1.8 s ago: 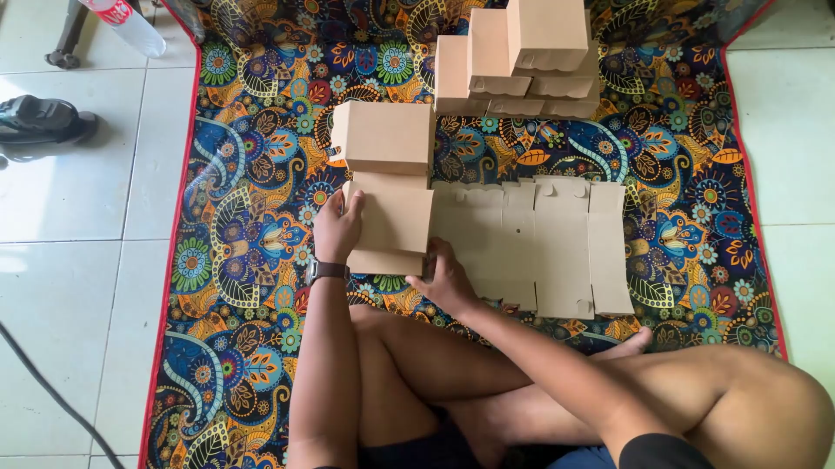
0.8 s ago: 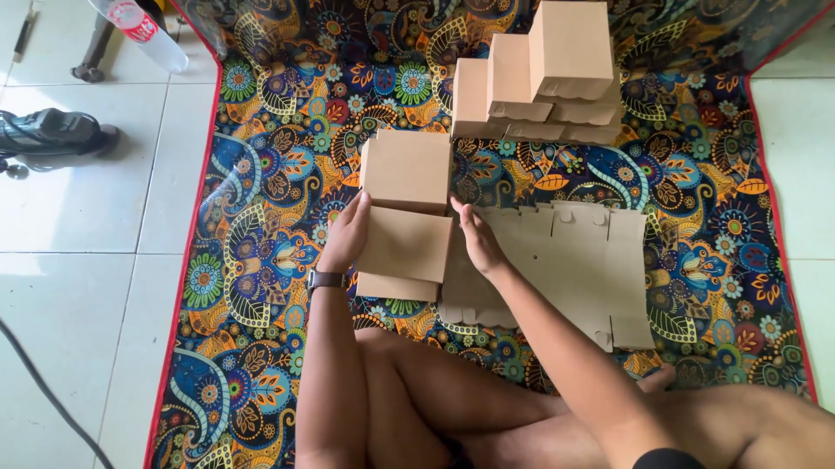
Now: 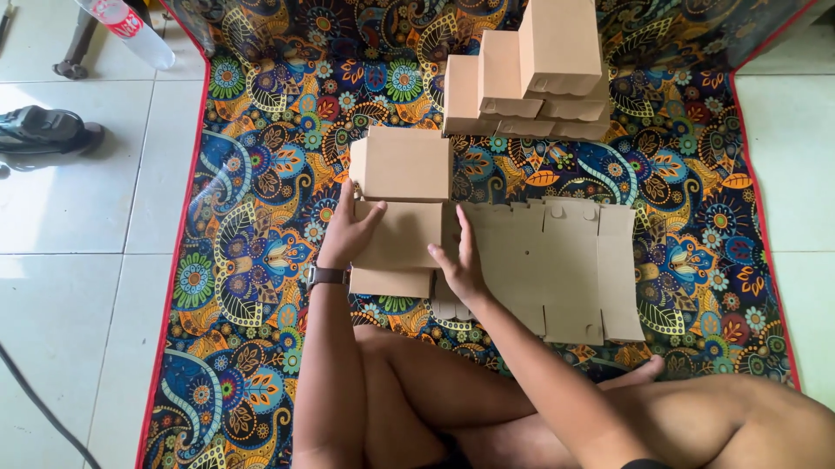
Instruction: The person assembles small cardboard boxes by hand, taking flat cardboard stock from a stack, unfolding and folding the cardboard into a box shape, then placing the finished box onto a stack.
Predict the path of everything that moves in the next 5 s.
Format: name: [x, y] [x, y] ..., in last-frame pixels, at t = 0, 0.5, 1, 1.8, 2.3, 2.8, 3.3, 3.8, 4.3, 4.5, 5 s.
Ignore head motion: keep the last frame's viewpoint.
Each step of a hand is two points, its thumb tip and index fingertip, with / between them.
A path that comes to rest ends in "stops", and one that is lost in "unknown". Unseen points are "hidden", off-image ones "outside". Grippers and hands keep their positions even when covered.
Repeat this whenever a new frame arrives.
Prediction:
die-cut cardboard box blank: [535, 267] [535, 267] [535, 267] [535, 267] [535, 267] [535, 267] [541, 274] [553, 272] [532, 268] stops
left hand: [390, 204]/[353, 179] [386, 207]/[354, 181] [386, 205]/[352, 180] [351, 198]/[313, 172] [528, 341]/[526, 306] [523, 332]/[523, 314] [518, 320]/[521, 320] [542, 314]/[547, 309] [517, 304]/[520, 299] stops
right hand: [427, 245]/[458, 206] [422, 234]/[444, 198] [425, 230]/[444, 199] [464, 227]/[475, 200] [691, 355]/[699, 349] [816, 409]/outside [815, 417]/[829, 437] [786, 409]/[804, 430] [654, 391]/[655, 359] [589, 375]/[579, 327] [587, 335]/[585, 332]

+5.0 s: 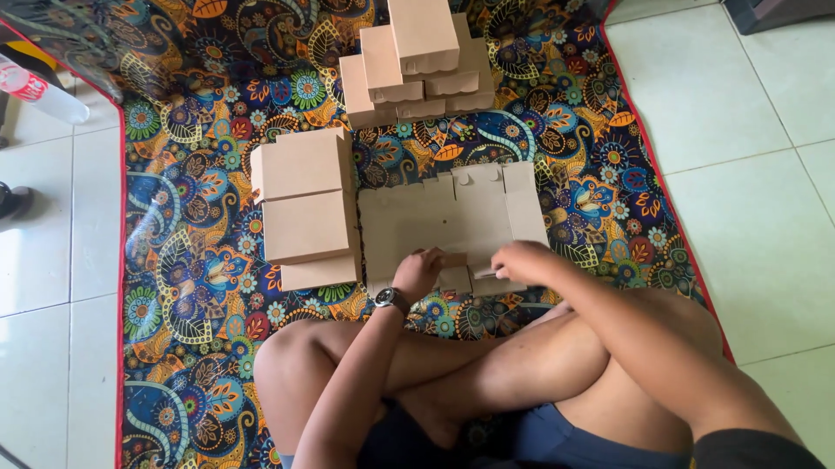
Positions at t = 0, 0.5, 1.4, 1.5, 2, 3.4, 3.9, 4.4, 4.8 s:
die-cut cardboard box blank: [453, 232] [452, 230] [454, 240] [454, 256] [516, 155] [449, 212] [450, 214] [444, 210] [453, 202]
left hand: [440, 263]/[444, 258] [441, 262]/[445, 258] [483, 306]/[479, 284] [479, 303]/[474, 287] [476, 289]/[471, 260] [404, 251]/[397, 243] [421, 237]/[417, 220] [401, 246]/[421, 224] [407, 257]/[426, 220]
right hand: [498, 273]/[498, 273] [492, 255]/[481, 250] [509, 262]/[505, 264] [510, 281]/[508, 280] [557, 193]/[565, 195] [511, 244]/[527, 222] [492, 266]/[480, 244] [486, 267]/[482, 235] [483, 258]/[487, 240]

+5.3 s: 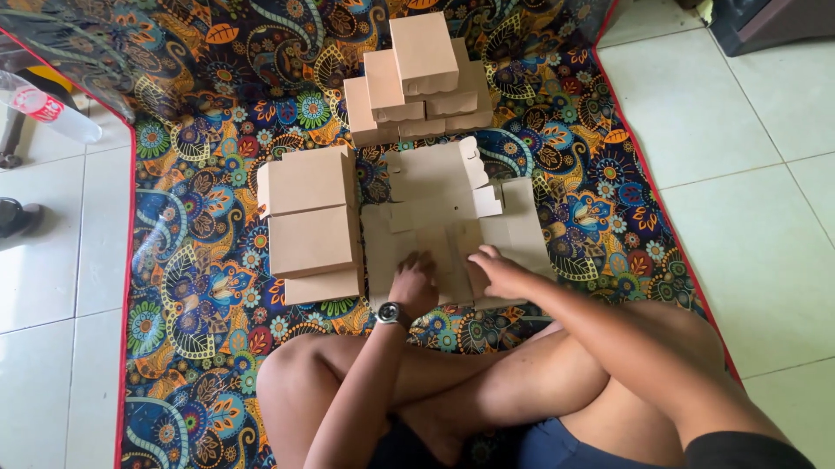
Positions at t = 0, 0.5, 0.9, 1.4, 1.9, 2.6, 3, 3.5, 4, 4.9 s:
die-cut cardboard box blank: [441, 224] [438, 225] [440, 224] [443, 224] [441, 222] [443, 221] [446, 222] [449, 220] [449, 221] [449, 242]
left hand: [433, 286]/[436, 267] [462, 292]/[461, 256] [465, 292]/[460, 261] [463, 290]/[459, 258] [461, 291]/[459, 257] [457, 287]/[442, 237] [429, 260]/[426, 239] [445, 319]/[436, 289] [442, 281]/[432, 277] [427, 280]/[430, 282]
right hand: [489, 289]/[471, 258] [468, 293]/[465, 257] [491, 243]/[479, 226] [497, 285]/[493, 271] [490, 314]/[490, 316] [465, 290]/[457, 264] [446, 268]/[465, 255] [454, 286]/[448, 259] [478, 243]/[471, 240] [501, 232]/[515, 231]

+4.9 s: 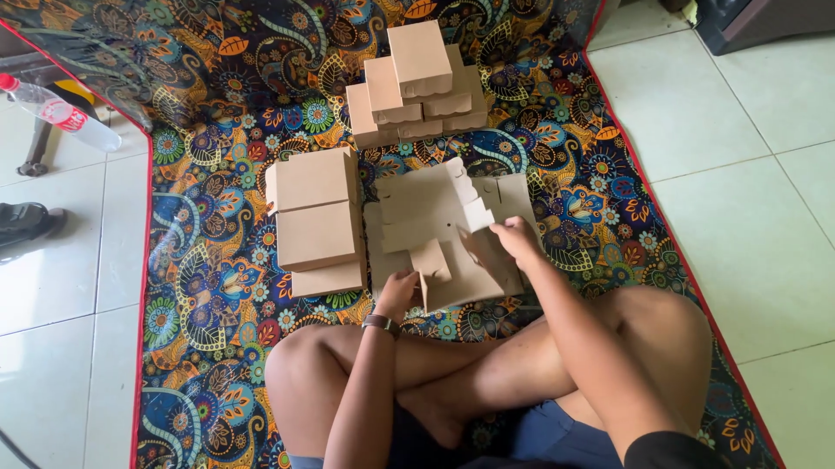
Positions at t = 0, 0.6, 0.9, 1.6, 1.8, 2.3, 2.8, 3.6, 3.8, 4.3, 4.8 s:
die-cut cardboard box blank: [441, 237] [449, 258] [448, 251] [445, 256] [449, 254] [442, 251] [443, 285] [451, 297] stops
left hand: [419, 274]/[423, 276] [413, 273]/[393, 269] [431, 260]/[427, 254] [439, 270]/[433, 264] [424, 268]/[414, 254] [415, 263]/[410, 248] [410, 298]/[404, 297] [415, 260]/[418, 250] [414, 274]/[421, 250] [420, 279]/[421, 249] [423, 273]/[422, 257]
right hand: [491, 226]/[506, 225] [481, 245]/[485, 238] [461, 249]/[470, 244] [449, 248]/[466, 241] [486, 253]/[484, 232] [472, 233]/[475, 242] [497, 255]/[504, 252] [480, 271]/[469, 256] [481, 271]/[469, 249] [489, 273]/[471, 253] [482, 244]/[504, 227]

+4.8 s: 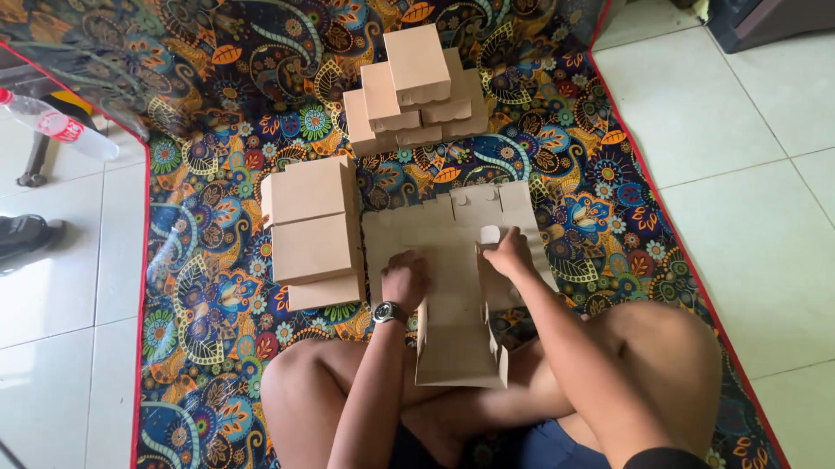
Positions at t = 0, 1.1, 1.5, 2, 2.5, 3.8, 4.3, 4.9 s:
die-cut cardboard box blank: [455, 304] [453, 309] [453, 287] [451, 257] [445, 254] [440, 249] [440, 248] [444, 259]
left hand: [427, 280]/[426, 265] [430, 264]/[423, 252] [410, 251]/[400, 233] [466, 355]/[448, 331] [441, 348]/[437, 309] [429, 312]/[408, 273] [438, 319]/[433, 281] [428, 292]/[429, 249]
right hand: [487, 253]/[509, 235] [456, 270]/[475, 243] [490, 241]/[486, 216] [467, 291]/[453, 290] [480, 311]/[482, 301] [479, 297]/[466, 262] [483, 310]/[457, 278] [470, 263]/[465, 251]

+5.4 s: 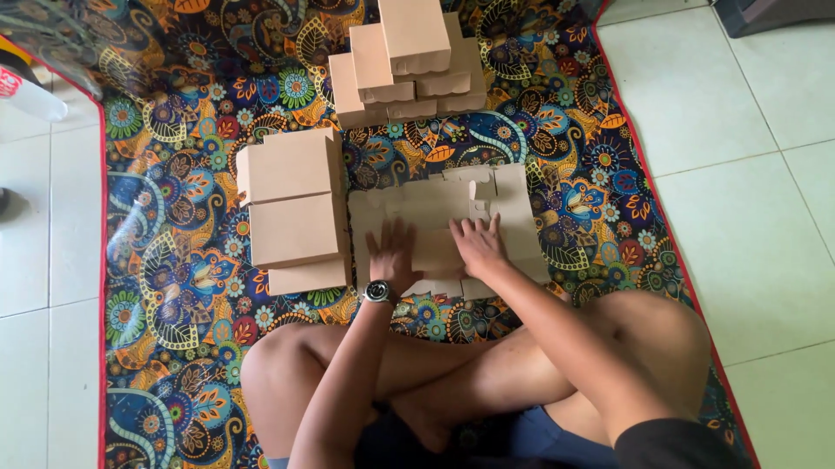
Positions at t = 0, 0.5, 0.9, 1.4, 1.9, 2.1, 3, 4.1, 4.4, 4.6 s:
die-cut cardboard box blank: [434, 240] [442, 249] [444, 253] [441, 255] [441, 256] [442, 256] [435, 252] [449, 248] [446, 236] [440, 234]
left hand: [422, 275]/[412, 224] [446, 313]/[418, 292] [413, 249]/[395, 220] [395, 223]/[393, 210] [386, 226]/[391, 213] [387, 229]/[400, 219] [411, 260]/[423, 243] [414, 231]/[422, 218] [409, 207]/[409, 181] [400, 270]/[387, 279]
right hand: [469, 270]/[454, 220] [471, 311]/[473, 287] [486, 217]/[502, 189] [465, 227]/[461, 200] [478, 199]/[469, 194] [488, 208]/[472, 208] [462, 245]/[452, 242] [507, 185]/[517, 194] [480, 223]/[480, 205] [408, 317]/[424, 297]

